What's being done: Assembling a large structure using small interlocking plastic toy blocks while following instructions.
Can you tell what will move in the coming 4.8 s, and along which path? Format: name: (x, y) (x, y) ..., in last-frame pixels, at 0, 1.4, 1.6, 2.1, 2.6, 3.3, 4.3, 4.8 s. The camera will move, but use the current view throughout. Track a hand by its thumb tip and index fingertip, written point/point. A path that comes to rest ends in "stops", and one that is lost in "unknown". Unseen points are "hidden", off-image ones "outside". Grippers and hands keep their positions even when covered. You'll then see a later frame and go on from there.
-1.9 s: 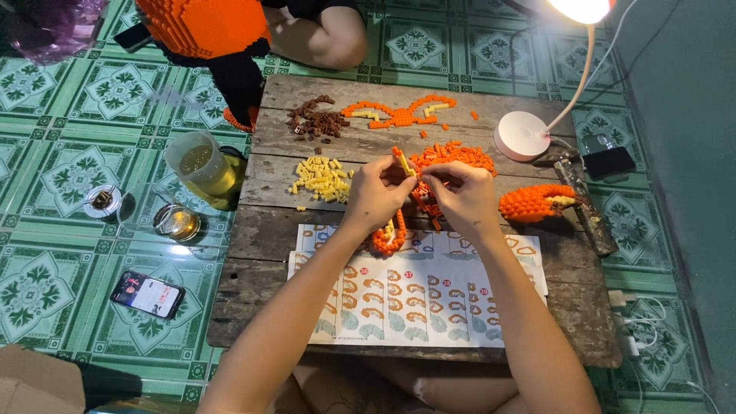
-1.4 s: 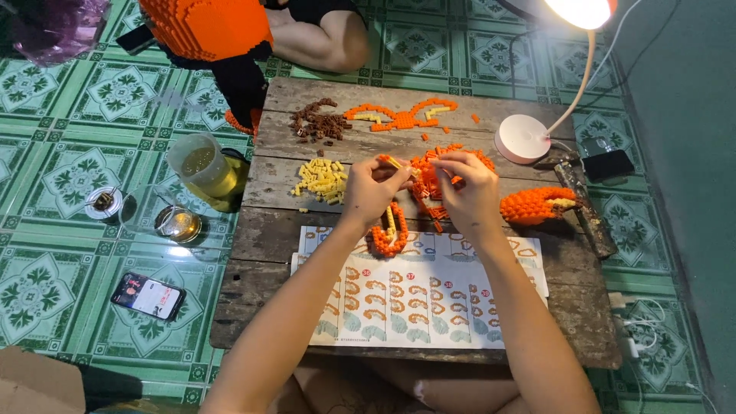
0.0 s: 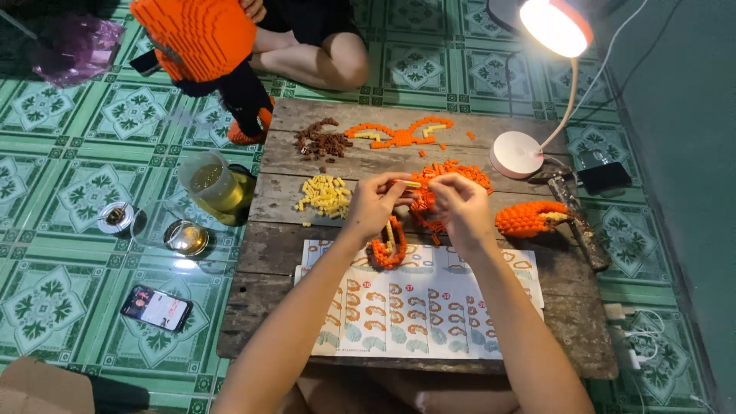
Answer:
thin orange and yellow block strip: (411, 184) (410, 176) (410, 177) (408, 182) (415, 188) hidden (344, 140) (325, 184)
left hand: (404, 181)/(414, 177) (401, 176)/(410, 174) (406, 177)/(411, 175) (410, 180)/(410, 177) (414, 182)/(418, 180) (425, 223)/(424, 213) (333, 144)/(339, 157) (319, 197)/(315, 197)
right hand: (429, 182)/(424, 181) (431, 176)/(425, 181) (432, 177)/(425, 173) (448, 171)/(438, 174) (422, 184)/(421, 185) (463, 170)/(456, 158) (376, 194)/(375, 188) (337, 197)/(329, 173)

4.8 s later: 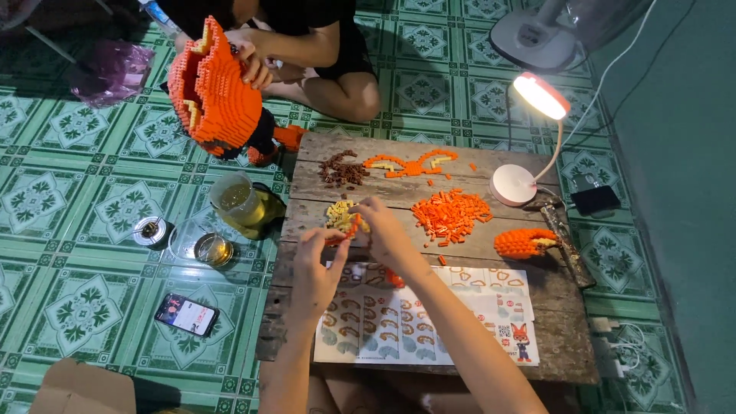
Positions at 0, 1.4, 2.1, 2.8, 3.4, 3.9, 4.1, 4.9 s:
thin orange and yellow block strip: (351, 228) (414, 209) (419, 211) (422, 210) (424, 212) (421, 214) (430, 214) (430, 217)
left hand: (346, 240)/(342, 239) (416, 218)/(412, 206) (421, 216)/(420, 201) (423, 215)/(424, 200) (420, 211)/(424, 207) (421, 215)/(427, 211) stops
right hand: (357, 232)/(350, 212) (431, 217)/(431, 210) (435, 218)/(432, 213) (436, 219)/(433, 210) (438, 218)/(435, 210) (444, 217)/(439, 212) (437, 219)/(436, 209) (438, 220)/(435, 211)

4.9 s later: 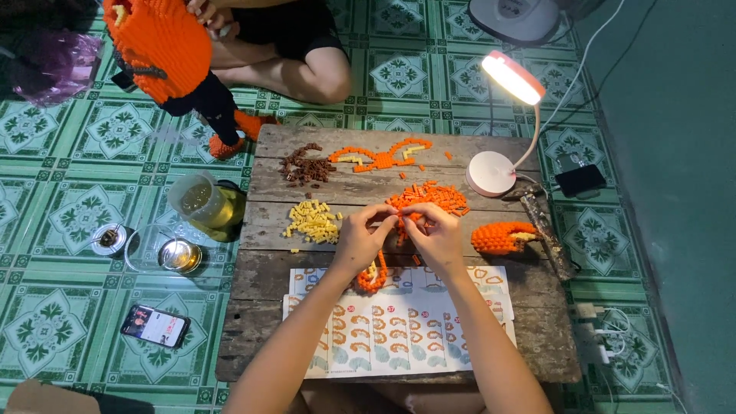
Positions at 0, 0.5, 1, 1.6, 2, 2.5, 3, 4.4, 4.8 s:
orange and yellow ear-shaped block assembly: (371, 274) (371, 274) (371, 274) (378, 268) (388, 293) (407, 321) (402, 324) (401, 333) (397, 365)
left hand: (393, 216)/(396, 211) (397, 225)/(402, 221) (390, 205)/(394, 200) (392, 289)/(367, 253) (384, 316)/(387, 282) (402, 352)/(399, 322) (390, 346)/(391, 316) (391, 347)/(380, 301) (385, 342)/(398, 307)
right hand: (407, 217)/(403, 208) (408, 216)/(409, 203) (422, 206)/(418, 203) (422, 264)/(418, 257) (407, 272)/(406, 255) (418, 308)/(422, 286) (416, 322)/(428, 286) (402, 352)/(412, 339) (405, 367)/(413, 347)

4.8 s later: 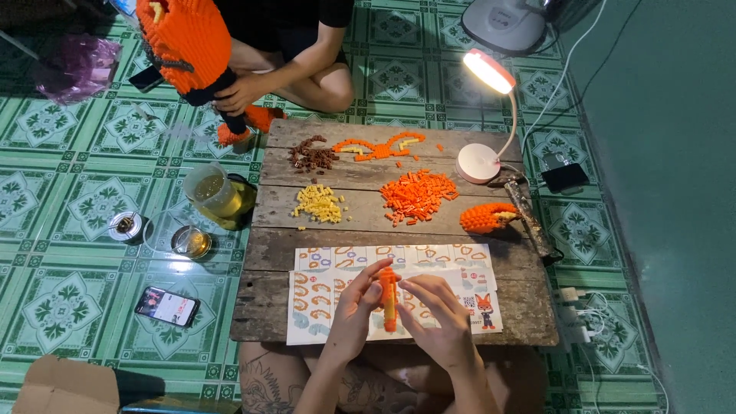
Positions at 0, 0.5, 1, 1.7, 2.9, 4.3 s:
orange and yellow ear-shaped block assembly: (389, 298) (399, 280) (399, 287) (395, 287) (401, 299) (396, 282)
left hand: (378, 285)/(390, 262) (392, 296)/(398, 268) (401, 302)/(398, 272) (385, 306)/(392, 278) (391, 310)/(401, 291) (379, 278)/(407, 281)
right hand: (397, 308)/(403, 284) (399, 293)/(416, 267) (395, 295)/(400, 271) (396, 301)/(427, 257) (403, 307)/(415, 284) (401, 307)/(400, 295)

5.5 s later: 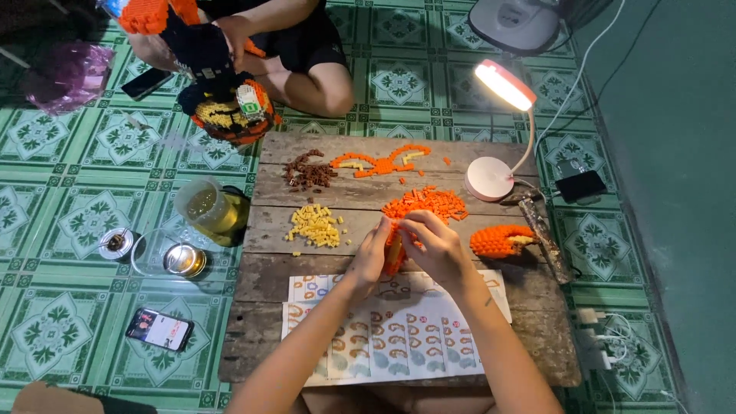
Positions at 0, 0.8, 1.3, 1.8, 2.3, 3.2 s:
orange and yellow ear-shaped block assembly: (393, 250) (390, 234) (392, 247) (388, 242) (392, 243) (396, 232)
left hand: (401, 210)/(400, 219) (387, 207)/(409, 213) (389, 212)/(392, 219) (375, 218)/(401, 221) (382, 219)/(399, 220) (396, 240)/(403, 227)

